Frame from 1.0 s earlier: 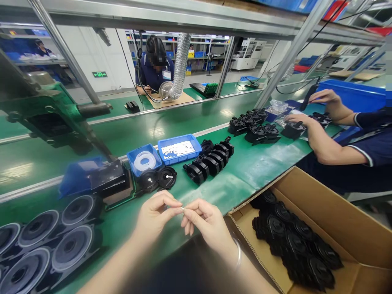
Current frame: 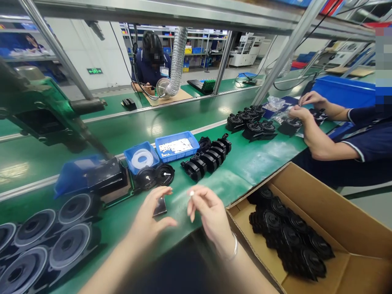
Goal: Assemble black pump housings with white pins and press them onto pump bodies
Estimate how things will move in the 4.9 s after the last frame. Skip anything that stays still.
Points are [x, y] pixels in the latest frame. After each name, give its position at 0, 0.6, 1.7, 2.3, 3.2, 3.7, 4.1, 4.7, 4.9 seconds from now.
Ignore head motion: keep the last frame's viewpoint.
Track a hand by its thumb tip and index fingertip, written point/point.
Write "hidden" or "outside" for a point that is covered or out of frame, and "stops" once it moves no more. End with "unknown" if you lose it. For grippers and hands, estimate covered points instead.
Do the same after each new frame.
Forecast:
black round pump housing: [192, 170] [187, 186] [171, 199] [168, 200] [160, 209] [177, 182] [178, 183] [169, 180] [171, 178]
small white pin: [192, 194] [199, 189] [175, 203] [172, 200] [174, 190] [175, 186] [178, 183] [169, 181] [171, 179]
left hand: [177, 220]/[172, 193] [180, 212]/[177, 182] [171, 208]/[170, 189] [163, 208]/[168, 186] [140, 210]/[146, 193] [161, 224]/[159, 205] [159, 219]/[157, 203] [155, 213]/[157, 202] [171, 222]/[176, 208]
right hand: [195, 197]/[192, 200] [200, 192]/[198, 194] [179, 206]/[178, 214] [173, 203]/[169, 208] [158, 219]/[151, 201] [182, 172]/[176, 174] [183, 171]/[181, 180] [172, 169]/[173, 161] [174, 148]/[175, 148]

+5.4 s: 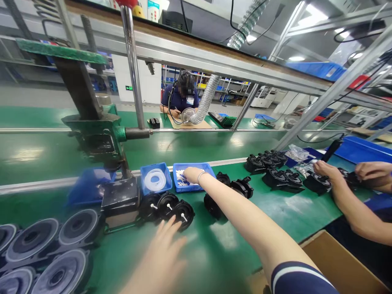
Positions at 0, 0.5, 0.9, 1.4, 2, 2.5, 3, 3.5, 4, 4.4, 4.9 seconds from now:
black round pump housing: [213, 206] [213, 206] [213, 206] [213, 206] [213, 206] [213, 206] [213, 206] [213, 206] [211, 202] [199, 231] [167, 235]
small white pin: hidden hidden hidden [189, 173] [165, 236] [164, 241] [164, 245] [171, 255] [215, 214] [199, 250] [190, 240]
left hand: [181, 258]/[188, 241] [177, 208]/[182, 212] [180, 217]/[180, 219] [173, 230]/[172, 238] [159, 234]/[160, 228] [161, 239]/[162, 233] [164, 244]/[163, 240] [167, 256]/[167, 257] [172, 262]/[173, 234] [178, 284]/[178, 231] [151, 235]/[165, 232]
right hand: [182, 181]/[183, 176] [176, 216]/[176, 219] [181, 177]/[183, 175] [182, 173]/[184, 173] [167, 238]/[172, 245] [166, 246]/[167, 252] [166, 250]/[169, 261] [173, 264]/[173, 275] [214, 221]/[210, 220] [205, 256]/[202, 260] [191, 249]/[188, 253]

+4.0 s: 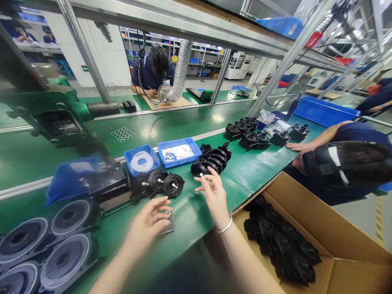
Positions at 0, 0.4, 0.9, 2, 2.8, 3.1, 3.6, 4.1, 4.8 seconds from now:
black round pump housing: [198, 169] [190, 193] [162, 203] [160, 207] [161, 209] [164, 202] [173, 206] [178, 206] [168, 225]
small white pin: [201, 176] [191, 204] [183, 197] [167, 208] [167, 213] [167, 207] [169, 208] [176, 214] hidden
left hand: [170, 218]/[167, 199] [177, 230]/[171, 196] [146, 203]/[159, 199] [160, 218]/[162, 195] [161, 217]/[164, 195] [162, 215]/[160, 201] [165, 218]/[169, 210] [166, 223]/[164, 234] [133, 205]/[139, 204]
right hand: [200, 181]/[197, 182] [195, 206]/[193, 210] [182, 203]/[181, 207] [169, 212]/[169, 221] [170, 209]/[165, 213] [182, 197]/[177, 190] [181, 206]/[170, 192] [189, 199]/[165, 193] [164, 239]/[150, 227]

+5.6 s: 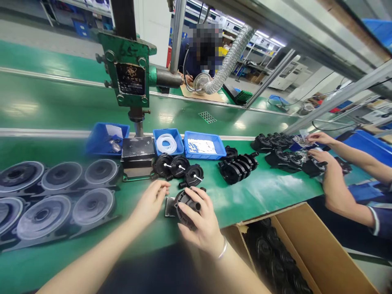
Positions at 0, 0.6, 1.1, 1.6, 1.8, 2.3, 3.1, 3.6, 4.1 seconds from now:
black round pump housing: [187, 207] [184, 209] [199, 166] [188, 164] stops
small white pin: hidden hidden [198, 169] [187, 166] stops
small white pin: hidden hidden hidden hidden hidden hidden [172, 193] [183, 192] [181, 195]
left hand: [167, 188]/[170, 188] [168, 190]/[172, 189] [180, 208]/[185, 202] [180, 207]/[186, 200] [182, 207]/[187, 200] [180, 204]/[187, 197] [173, 189]/[170, 199] [169, 188]/[169, 188] [173, 192]/[173, 193]
right hand: [180, 223]/[176, 206] [187, 220]/[180, 206] [204, 164]/[203, 159] [202, 143]/[203, 145] [193, 143]/[195, 140] [193, 149]/[195, 148] [173, 196]/[171, 196] [183, 195]/[177, 194] [182, 199]/[181, 203]

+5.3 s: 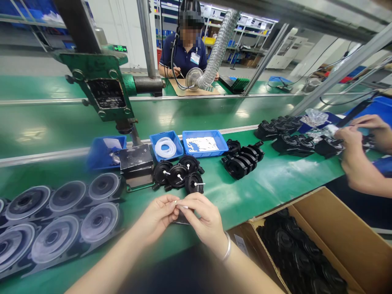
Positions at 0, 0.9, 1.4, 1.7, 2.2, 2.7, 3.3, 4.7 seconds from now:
black round pump housing: [233, 166] [233, 166] [234, 164] [232, 171] [183, 212] [175, 196] [172, 203] [175, 203]
small white pin: [179, 206] [183, 206] [237, 171] [241, 171] [194, 218] [180, 203] stops
left hand: [177, 203]/[178, 203] [181, 208]/[180, 210] [187, 216]/[189, 206] [187, 217]/[190, 205] [189, 223]/[190, 196] [174, 208]/[175, 194] [174, 210]/[179, 189] [176, 211]/[181, 190]
right hand: [184, 209]/[176, 204] [185, 211]/[179, 213] [242, 172]/[237, 172] [244, 178]/[239, 177] [203, 219]/[200, 221] [185, 210]/[181, 210] [186, 210]/[182, 216] [185, 210]/[180, 209]

